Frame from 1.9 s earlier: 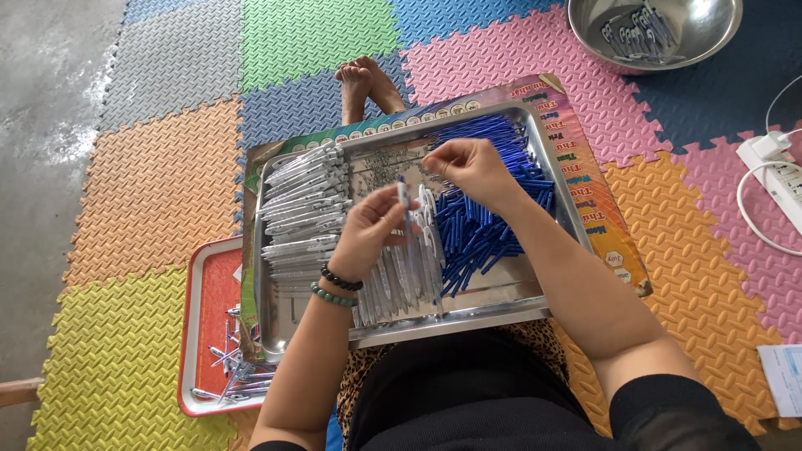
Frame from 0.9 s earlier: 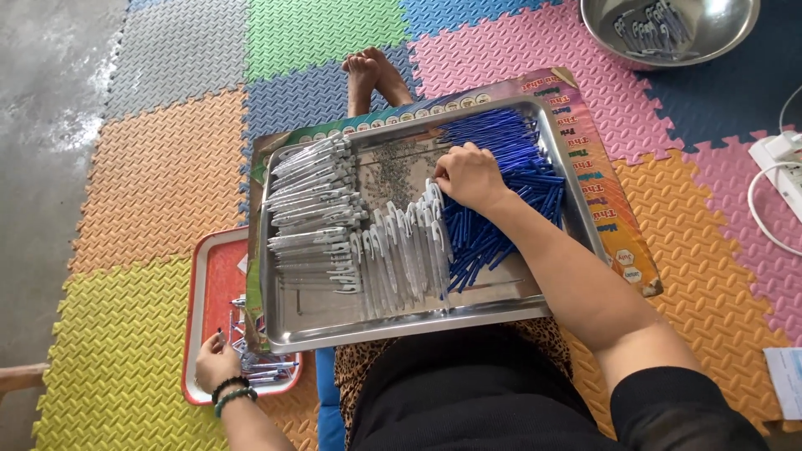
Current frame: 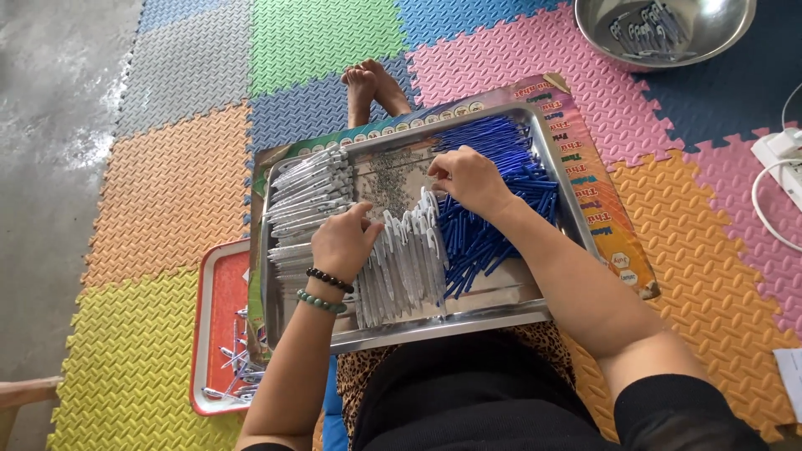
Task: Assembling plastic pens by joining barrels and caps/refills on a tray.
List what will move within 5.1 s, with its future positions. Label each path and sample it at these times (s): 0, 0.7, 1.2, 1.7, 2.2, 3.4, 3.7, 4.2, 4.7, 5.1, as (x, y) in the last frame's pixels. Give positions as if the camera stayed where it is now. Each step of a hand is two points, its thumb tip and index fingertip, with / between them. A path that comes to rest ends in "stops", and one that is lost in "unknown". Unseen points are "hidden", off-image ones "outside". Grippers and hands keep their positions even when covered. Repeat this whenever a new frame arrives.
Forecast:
left hand: (378, 226)/(369, 208) (412, 200)/(413, 189) (410, 205)/(411, 197) (406, 205)/(408, 198) (415, 213)/(408, 195) (410, 211)/(415, 192) (415, 215)/(421, 196) (419, 220)/(425, 201) (419, 220)/(428, 201) (415, 216)/(423, 194)
right hand: (435, 183)/(434, 180) (422, 173)/(424, 165) (413, 189)/(416, 179) (414, 191)/(418, 184) (416, 192)/(415, 190) (451, 155)/(443, 153) (454, 148)/(444, 149) (436, 164)/(429, 165) (445, 157)/(436, 160) (425, 184)/(405, 172)

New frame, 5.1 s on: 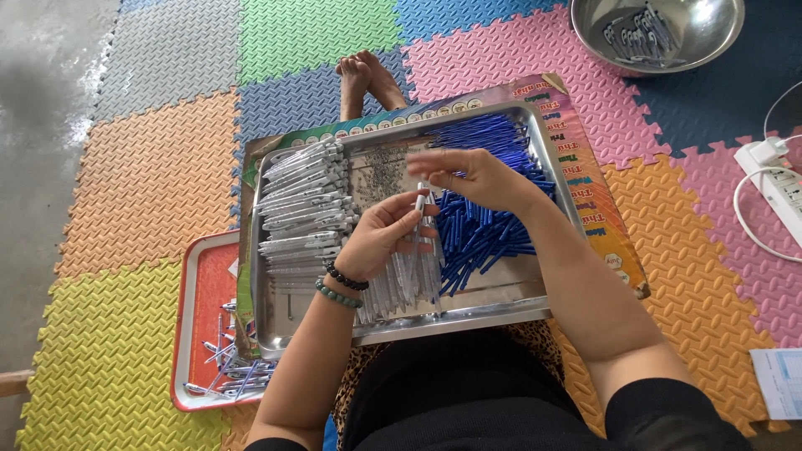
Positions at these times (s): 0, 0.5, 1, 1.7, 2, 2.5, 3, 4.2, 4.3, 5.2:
blue plastic pen tube: hidden hidden (426, 187) (425, 186) (422, 192) (418, 200) (417, 200) hidden hidden hidden
left hand: (417, 212)/(424, 190) (403, 199)/(408, 178) (415, 209)/(418, 189) (419, 215)/(425, 197) (417, 211)/(422, 195) (413, 211)/(420, 197) (413, 209)/(419, 197) (213, 302)/(217, 290) (224, 316)/(232, 303) (437, 249)/(419, 231)
right hand: (428, 179)/(408, 167) (439, 206)/(442, 204) (434, 186)/(429, 185) (427, 170)/(425, 159) (421, 181)/(421, 172) (416, 190)/(418, 190) (414, 189)/(415, 191) (437, 178)/(440, 173) (439, 177)/(439, 171) (442, 168)/(430, 157)

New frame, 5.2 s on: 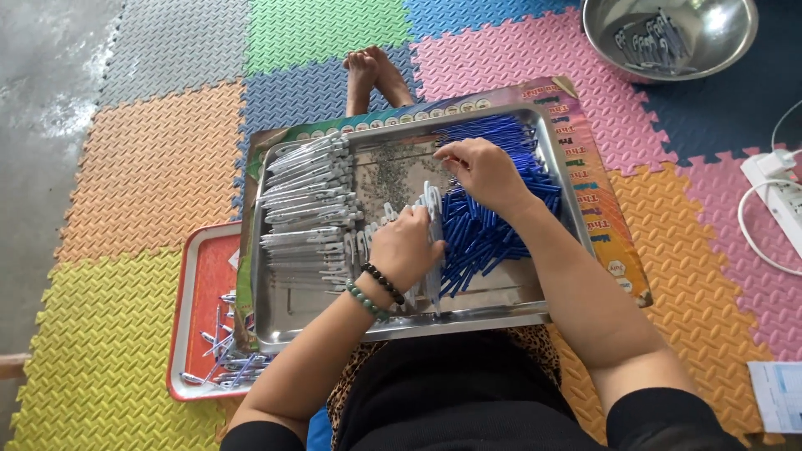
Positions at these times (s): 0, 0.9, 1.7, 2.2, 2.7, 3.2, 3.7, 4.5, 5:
clear pen barrel with white clip: hidden (422, 211) (419, 209) (418, 207) (417, 210) (424, 217) (433, 226) (417, 209) (423, 214)
left hand: (439, 246)/(421, 227) (427, 205)/(419, 190) (423, 202)/(414, 172) (414, 197)/(416, 180) (415, 200)/(415, 179) (423, 208)/(425, 188) (431, 223)/(435, 202) (416, 200)/(417, 178) (423, 206)/(425, 192)
right hand: (446, 164)/(434, 153) (421, 180)/(419, 175) (487, 157)/(485, 153) (491, 165)/(496, 161) (449, 150)/(447, 148) (439, 169)/(433, 167) (452, 151)/(453, 136) (461, 195)/(467, 195) (434, 160)/(435, 137)

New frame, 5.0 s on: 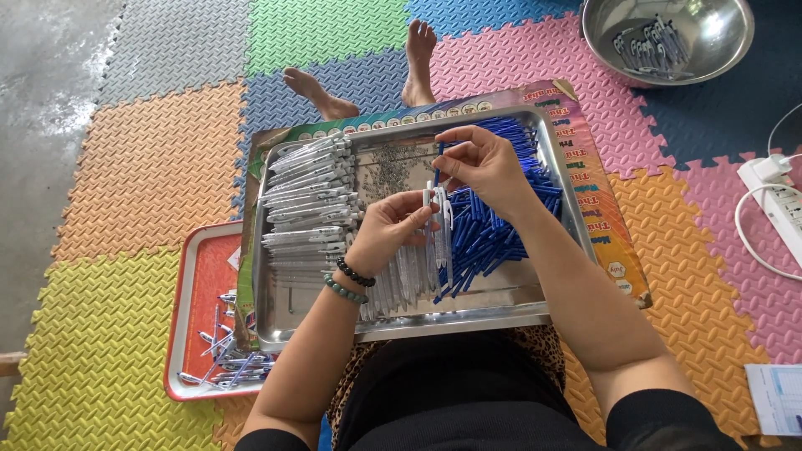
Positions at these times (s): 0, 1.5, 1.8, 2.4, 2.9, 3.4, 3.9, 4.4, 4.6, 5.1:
clear pen barrel with white clip: (426, 215) (426, 216) (426, 218) (406, 202) (182, 300) hidden hidden hidden hidden hidden
blue plastic pen tube: (439, 164) (426, 190) (427, 196) (402, 175) hidden hidden hidden hidden hidden hidden
left hand: (426, 207)/(427, 193) (422, 206)/(428, 194) (421, 208)/(428, 196) (400, 190)/(400, 164) (174, 278)/(146, 268) (200, 299)/(191, 292) (425, 220)/(417, 202) (453, 204)/(444, 180) (432, 198)/(427, 182) (431, 202)/(427, 186)
right hand: (439, 161)/(440, 139) (426, 181)/(426, 181) (425, 186)/(428, 186) (445, 169)/(446, 167) (443, 171)/(450, 162) (450, 168)/(453, 165) (455, 161)/(448, 152) (443, 155)/(444, 144) (427, 168)/(431, 157) (430, 176)/(433, 168)

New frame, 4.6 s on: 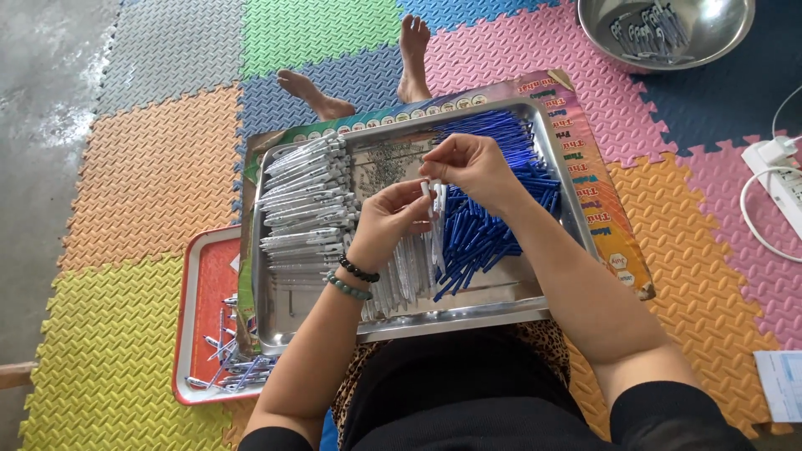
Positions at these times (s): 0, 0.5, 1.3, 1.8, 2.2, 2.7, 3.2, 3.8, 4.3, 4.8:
blue plastic pen tube: hidden hidden hidden hidden hidden hidden hidden (440, 172) (426, 186) (435, 173)
left hand: (427, 198)/(423, 181) (427, 202)/(423, 185) (421, 197)/(420, 181) (418, 196)/(422, 182) (426, 205)/(431, 192) (425, 206)/(427, 181) (409, 192)/(413, 171) stops
right hand: (421, 167)/(425, 156) (424, 176)/(427, 167) (490, 166)/(494, 164) (449, 158)/(444, 156) (437, 175)/(436, 171) (434, 163)/(419, 145) (445, 193)/(442, 188) (443, 147)/(445, 144) (437, 188)/(441, 171) (446, 178)/(425, 149)

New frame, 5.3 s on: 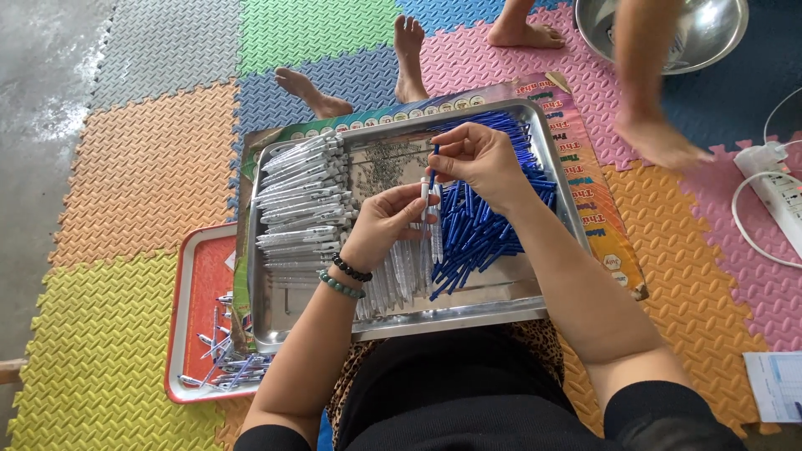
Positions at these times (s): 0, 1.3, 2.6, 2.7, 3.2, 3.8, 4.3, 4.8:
clear pen barrel with white clip: (424, 207) (422, 210) (413, 202) (402, 195) (388, 179) hidden hidden hidden
blue plastic pen tube: (434, 167) (424, 188) (413, 178) (400, 172) (381, 156) hidden hidden hidden
left hand: (420, 199)/(423, 186) (418, 199)/(425, 187) (407, 190)/(413, 173) (396, 184)/(396, 156) (378, 173)/(375, 143) (207, 289)/(213, 280) (257, 204)/(247, 185) (403, 226)/(390, 212)
right hand: (431, 163)/(435, 141) (424, 178)/(425, 176) (427, 166)/(428, 165) (440, 163)/(440, 161) (447, 174)/(453, 171) (454, 161)/(444, 149) (452, 167)/(444, 155) (447, 165)/(442, 153)

